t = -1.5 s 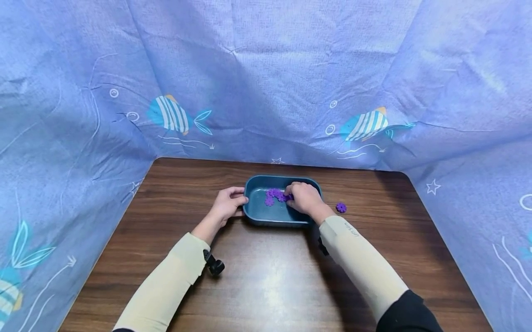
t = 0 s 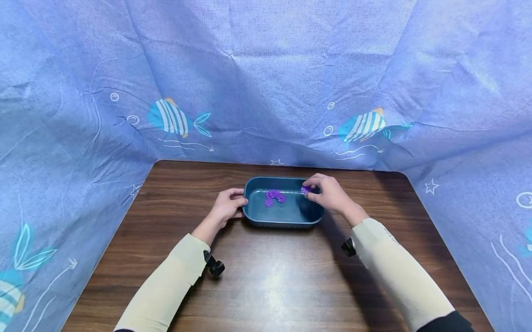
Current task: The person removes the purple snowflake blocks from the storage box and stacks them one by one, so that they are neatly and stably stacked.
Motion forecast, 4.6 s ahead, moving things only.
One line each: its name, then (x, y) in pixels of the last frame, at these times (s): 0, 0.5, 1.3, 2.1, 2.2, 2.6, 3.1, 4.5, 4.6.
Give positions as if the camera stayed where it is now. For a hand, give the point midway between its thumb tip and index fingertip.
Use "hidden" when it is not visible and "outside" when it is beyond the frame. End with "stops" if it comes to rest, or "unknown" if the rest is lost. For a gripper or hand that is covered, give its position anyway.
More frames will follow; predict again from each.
purple snowflake block: (305, 191) (324, 192) (340, 204) (340, 207) (340, 207) (339, 207) (339, 207) hidden hidden
right hand: (305, 191) (325, 193) (343, 205) (342, 208) (343, 208) (343, 208) (343, 206) (293, 190) (290, 192)

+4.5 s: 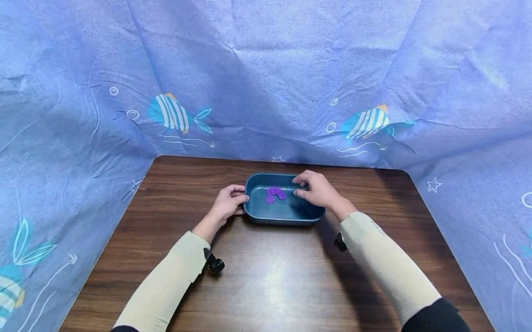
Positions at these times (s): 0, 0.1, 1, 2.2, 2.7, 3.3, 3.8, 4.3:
purple snowflake block: (282, 196) (282, 196) (282, 196) (281, 195) (282, 195) (284, 196) (291, 192) (302, 188)
right hand: (294, 188) (291, 190) (280, 196) (280, 196) (280, 197) (282, 198) (290, 193) (302, 189)

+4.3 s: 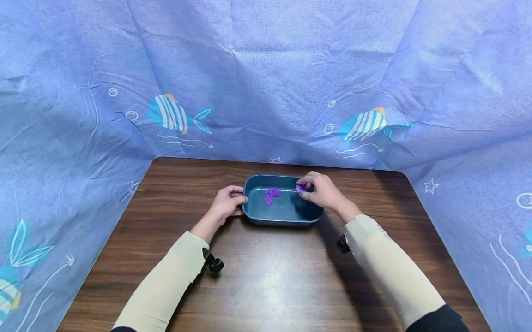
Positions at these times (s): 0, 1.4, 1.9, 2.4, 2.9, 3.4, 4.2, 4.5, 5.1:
purple snowflake block: (300, 188) (337, 198) (340, 203) stops
right hand: (300, 189) (338, 199) (342, 203) (342, 206) (342, 206) (342, 206) (333, 189) (322, 182) (293, 181)

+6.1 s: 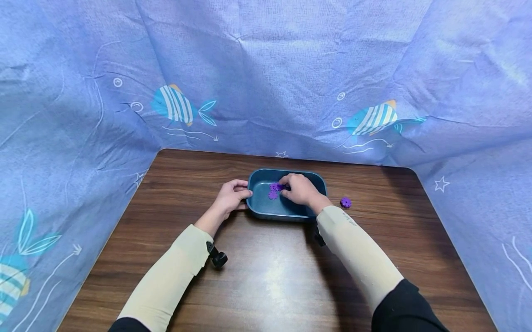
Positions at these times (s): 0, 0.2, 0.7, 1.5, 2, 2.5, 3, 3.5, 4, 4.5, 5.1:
purple snowflake block: (280, 187) (280, 187) (280, 188) (280, 188) (281, 189) (282, 189) (280, 189) (283, 188) (296, 185) (310, 185) (330, 188)
right hand: (280, 188) (280, 190) (279, 190) (279, 193) (279, 191) (279, 190) (281, 190) (282, 189) (294, 187) (309, 186) (332, 190)

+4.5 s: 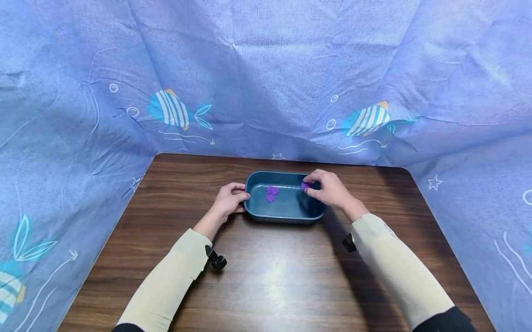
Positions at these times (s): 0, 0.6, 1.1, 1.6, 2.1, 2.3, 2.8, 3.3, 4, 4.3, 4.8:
purple snowflake block: (306, 185) (326, 189) (338, 195) (341, 199) stops
right hand: (305, 187) (327, 190) (339, 195) (344, 199) (344, 202) (344, 202) (344, 203) (344, 202) (332, 187) (316, 183) (290, 185)

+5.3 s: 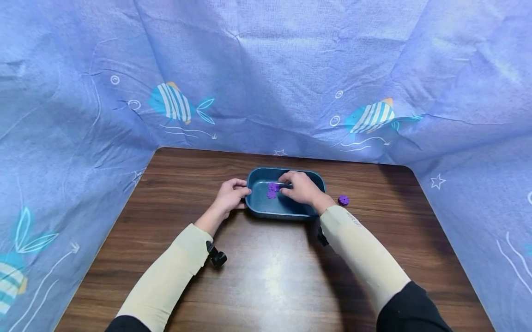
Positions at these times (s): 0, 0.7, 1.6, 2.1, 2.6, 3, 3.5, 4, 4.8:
purple snowflake block: (276, 188) (276, 188) (276, 188) (276, 188) (275, 189) (277, 191) (277, 191) (284, 187) (310, 185)
right hand: (280, 186) (275, 188) (276, 189) (276, 188) (275, 189) (276, 192) (276, 193) (283, 189) (309, 186)

